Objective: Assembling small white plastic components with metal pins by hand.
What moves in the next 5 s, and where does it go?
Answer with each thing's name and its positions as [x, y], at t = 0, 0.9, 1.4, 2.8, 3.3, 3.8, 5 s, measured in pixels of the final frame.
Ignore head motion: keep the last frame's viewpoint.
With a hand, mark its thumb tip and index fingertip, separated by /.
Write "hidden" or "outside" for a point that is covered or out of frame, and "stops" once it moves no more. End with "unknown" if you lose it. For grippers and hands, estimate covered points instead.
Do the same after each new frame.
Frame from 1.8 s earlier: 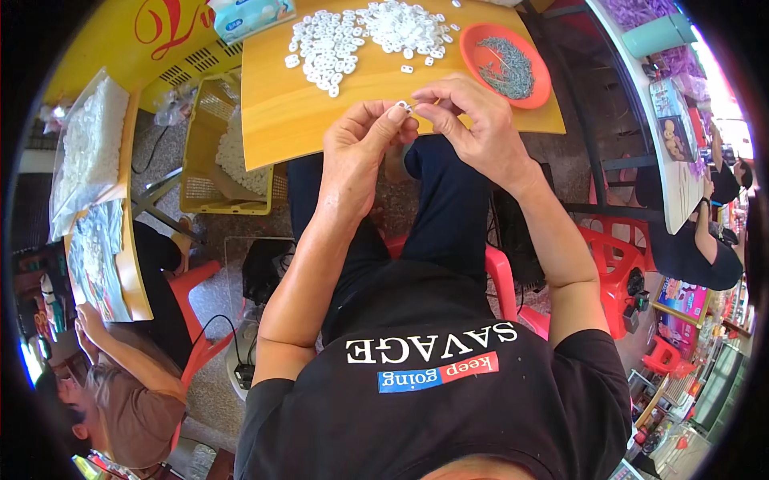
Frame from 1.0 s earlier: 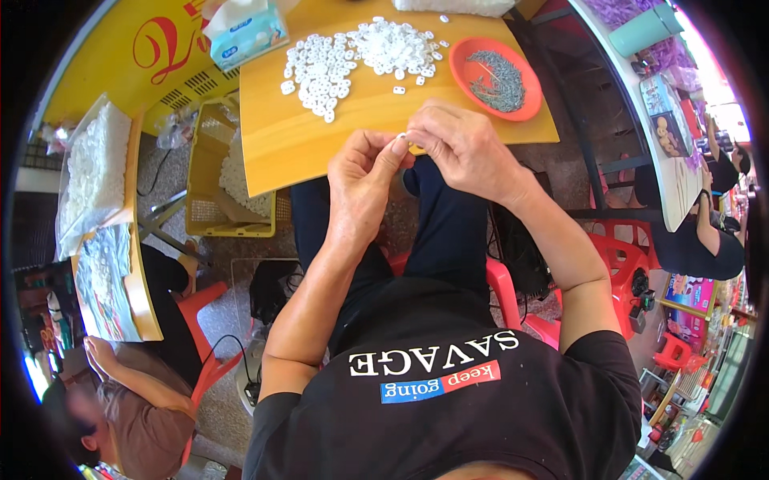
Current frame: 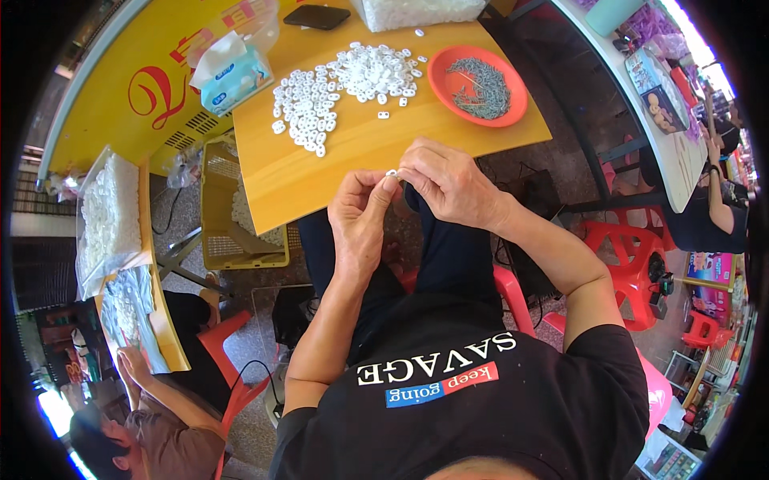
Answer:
white plastic base piece: [392, 174] [366, 155] [367, 155] [376, 158] [382, 156] [380, 159] [376, 164]
small metal pin: [398, 172] [373, 152] [373, 152] hidden hidden hidden hidden
left hand: [391, 180]/[391, 179] [365, 158]/[369, 160] [366, 158]/[368, 159] [373, 166]/[375, 159] [380, 163]/[384, 159] [379, 164]/[382, 164] [376, 172]/[377, 171]
right hand: [405, 177]/[412, 172] [416, 84]/[416, 82] [404, 96]/[409, 92] [404, 153]/[401, 141] [407, 149]/[399, 126] [404, 155]/[397, 136] [391, 161]/[384, 151]

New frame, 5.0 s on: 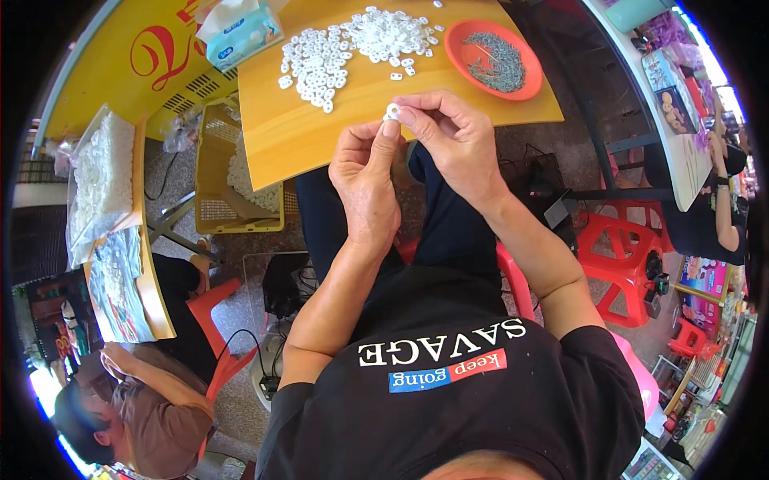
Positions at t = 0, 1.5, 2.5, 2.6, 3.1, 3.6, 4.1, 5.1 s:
white plastic base piece: [390, 116] [226, 154] hidden hidden hidden hidden hidden hidden
white plastic cover piece: [394, 110] [226, 154] hidden hidden hidden hidden hidden hidden
white plastic base piece: [395, 77] [395, 77] [415, 119] [417, 119] [411, 103] [409, 101] [401, 94] [398, 93]
small metal pin: hidden hidden hidden hidden hidden hidden [484, 33] [405, 91]
left hand: [391, 124]/[391, 124] [236, 152]/[230, 144] [403, 126]/[404, 109] [406, 125]/[408, 109] [407, 107]/[405, 106] [403, 107]/[402, 105] [396, 98]/[396, 99] [394, 99]/[396, 97]
right hand: [407, 114]/[400, 104] [419, 86]/[414, 78] [415, 112]/[413, 126] [419, 113]/[416, 128] [493, 63]/[492, 60] [478, 62]/[480, 60] [489, 39]/[485, 40] [422, 81]/[409, 86]

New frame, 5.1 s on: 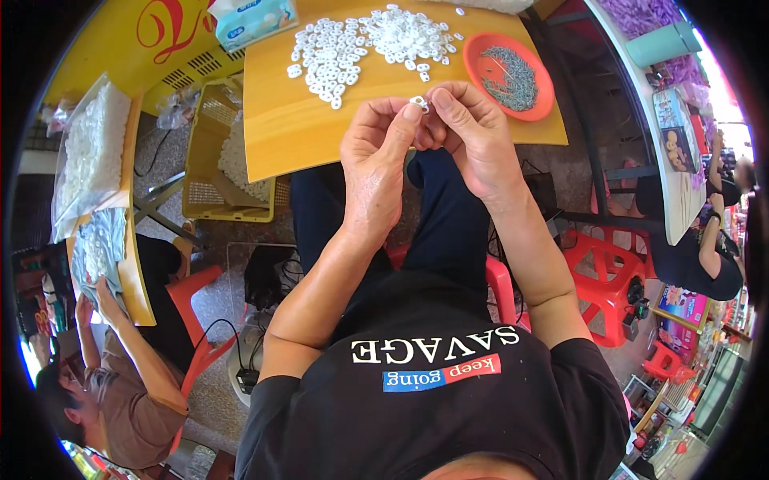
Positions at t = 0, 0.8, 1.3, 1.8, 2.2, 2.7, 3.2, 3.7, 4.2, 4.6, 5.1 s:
white plastic base piece: [419, 103] [417, 109] [413, 107] [403, 111] [408, 118] [398, 129] [401, 134] [377, 117] [379, 118] [392, 110] [403, 115]
small metal pin: [427, 102] [424, 106] [418, 109] [413, 111] [417, 122] [405, 119] [394, 118] [386, 116] [389, 116] [403, 108] hidden
white plastic cover piece: [422, 67] [422, 67] [422, 67] [422, 67] [422, 67] [422, 67] [422, 67] [422, 67] [422, 76] [422, 85] [424, 105]
left hand: [415, 109]/[416, 106] [413, 116]/[412, 112] [410, 112]/[411, 114] [396, 116]/[400, 118] [404, 123]/[406, 125] [401, 132]/[401, 135] [403, 136]/[402, 139] [376, 119]/[377, 122] [377, 120]/[378, 121] [387, 113]/[390, 112] [398, 119]/[401, 118]
right hand: [446, 94]/[431, 96] [437, 100]/[430, 102] [430, 101]/[424, 106] [430, 108]/[423, 101] [425, 124]/[432, 116] [414, 132]/[419, 133] [415, 132]/[424, 134] [431, 74]/[431, 77] [422, 67]/[422, 64] [434, 81]/[416, 75] [439, 108]/[421, 89]

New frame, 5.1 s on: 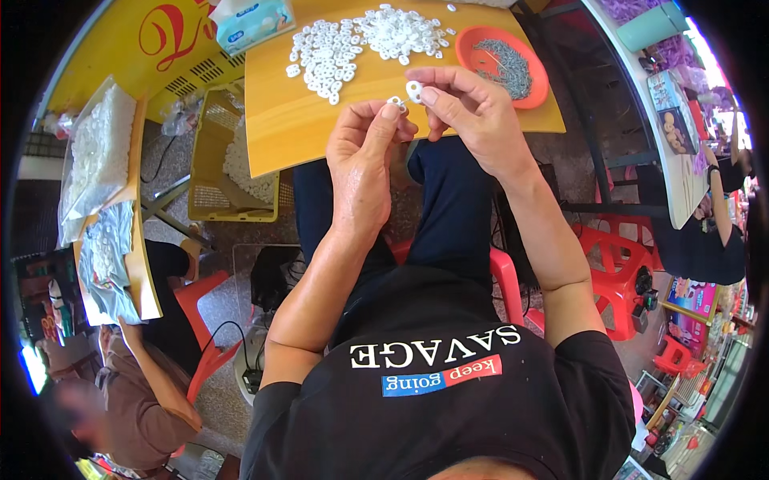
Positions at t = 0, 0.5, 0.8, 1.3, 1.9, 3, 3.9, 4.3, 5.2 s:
white plastic base piece: [396, 104] [395, 105] [400, 111] [291, 117] [276, 205] [302, 219] [333, 237] [334, 238] [364, 208]
white plastic cover piece: [415, 91] [413, 100] [416, 105] hidden hidden hidden hidden hidden [287, 219]
left hand: [390, 106]/[393, 106] [390, 110]/[392, 103] [394, 116]/[395, 107] [289, 124]/[291, 118] [272, 207]/[273, 203] [295, 224]/[301, 221] [318, 226]/[313, 221] [321, 230]/[317, 227] [292, 226]/[289, 223]
right hand: [428, 92]/[411, 77] [424, 103]/[416, 93] [432, 104]/[419, 95] [431, 119]/[421, 118] [404, 157]/[394, 162] [307, 219]/[304, 210] [340, 237]/[333, 230] [341, 238]/[333, 231] [316, 266]/[312, 255]

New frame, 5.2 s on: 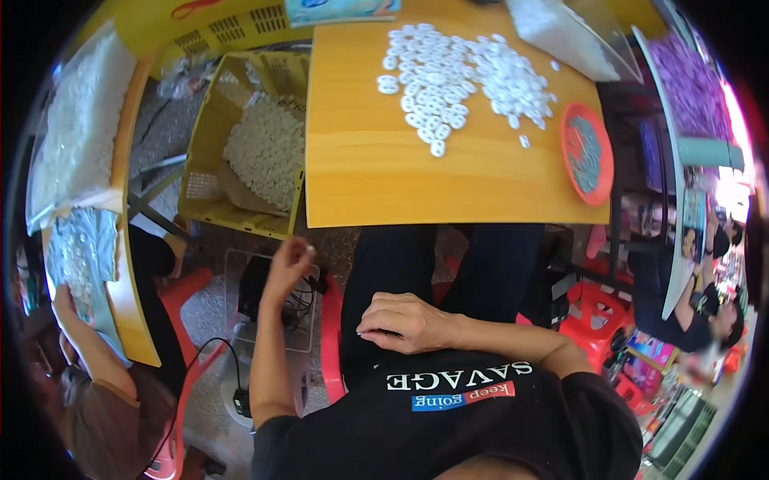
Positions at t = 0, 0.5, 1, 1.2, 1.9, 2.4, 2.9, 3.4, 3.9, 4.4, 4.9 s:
white plastic base piece: [442, 291] [498, 288] [529, 259] [502, 260] [450, 231] [475, 219] [494, 220] [514, 221] [512, 219] stops
white plastic cover piece: [310, 250] [482, 198] [511, 189] [511, 189] [496, 181] [502, 180] [541, 204] [541, 214] [536, 220] [533, 220] [530, 220]
left hand: [311, 254]/[306, 249] [471, 199]/[464, 179] [503, 256]/[500, 238] [499, 273]/[498, 260] [444, 236]/[445, 232] [469, 222]/[467, 218] unknown
right hand: [369, 336]/[368, 327] [503, 294]/[507, 287] [535, 264]/[536, 249] [514, 267]/[517, 237] [504, 177]/[500, 164] [495, 185]/[493, 172] [542, 205]/[523, 177] [545, 208]/[531, 192] [538, 213]/[528, 197] [532, 218]/[528, 203] [529, 217]/[524, 205]

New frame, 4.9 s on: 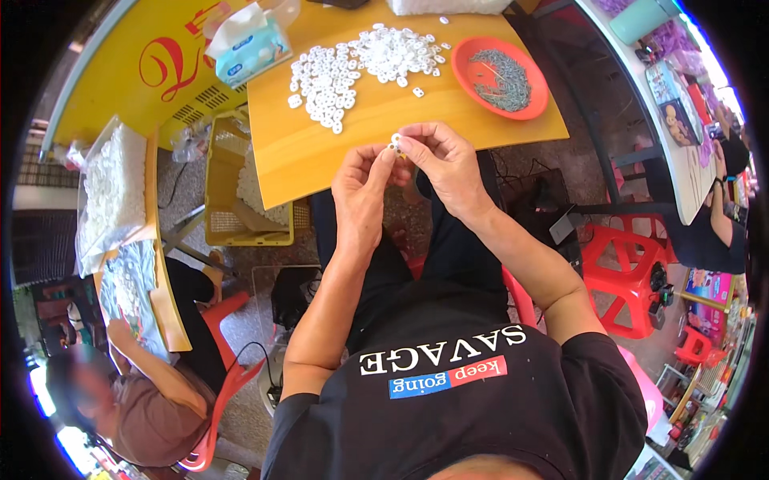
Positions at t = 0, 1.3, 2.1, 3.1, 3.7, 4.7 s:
white plastic base piece: [393, 146] [396, 149] [401, 156] [395, 155] [379, 181] hidden
white plastic cover piece: [396, 139] [402, 141] [404, 144] [396, 149] [375, 179] hidden
left hand: [388, 149]/[392, 149] [395, 153]/[394, 158] [399, 160]/[398, 163] [393, 162]/[388, 156] [389, 186]/[394, 170] [225, 192]/[203, 184]
right hand: [408, 140]/[405, 135] [410, 143]/[405, 138] [413, 145]/[409, 138] [407, 150]/[399, 141] [394, 175]/[387, 140] [422, 91]/[425, 89]

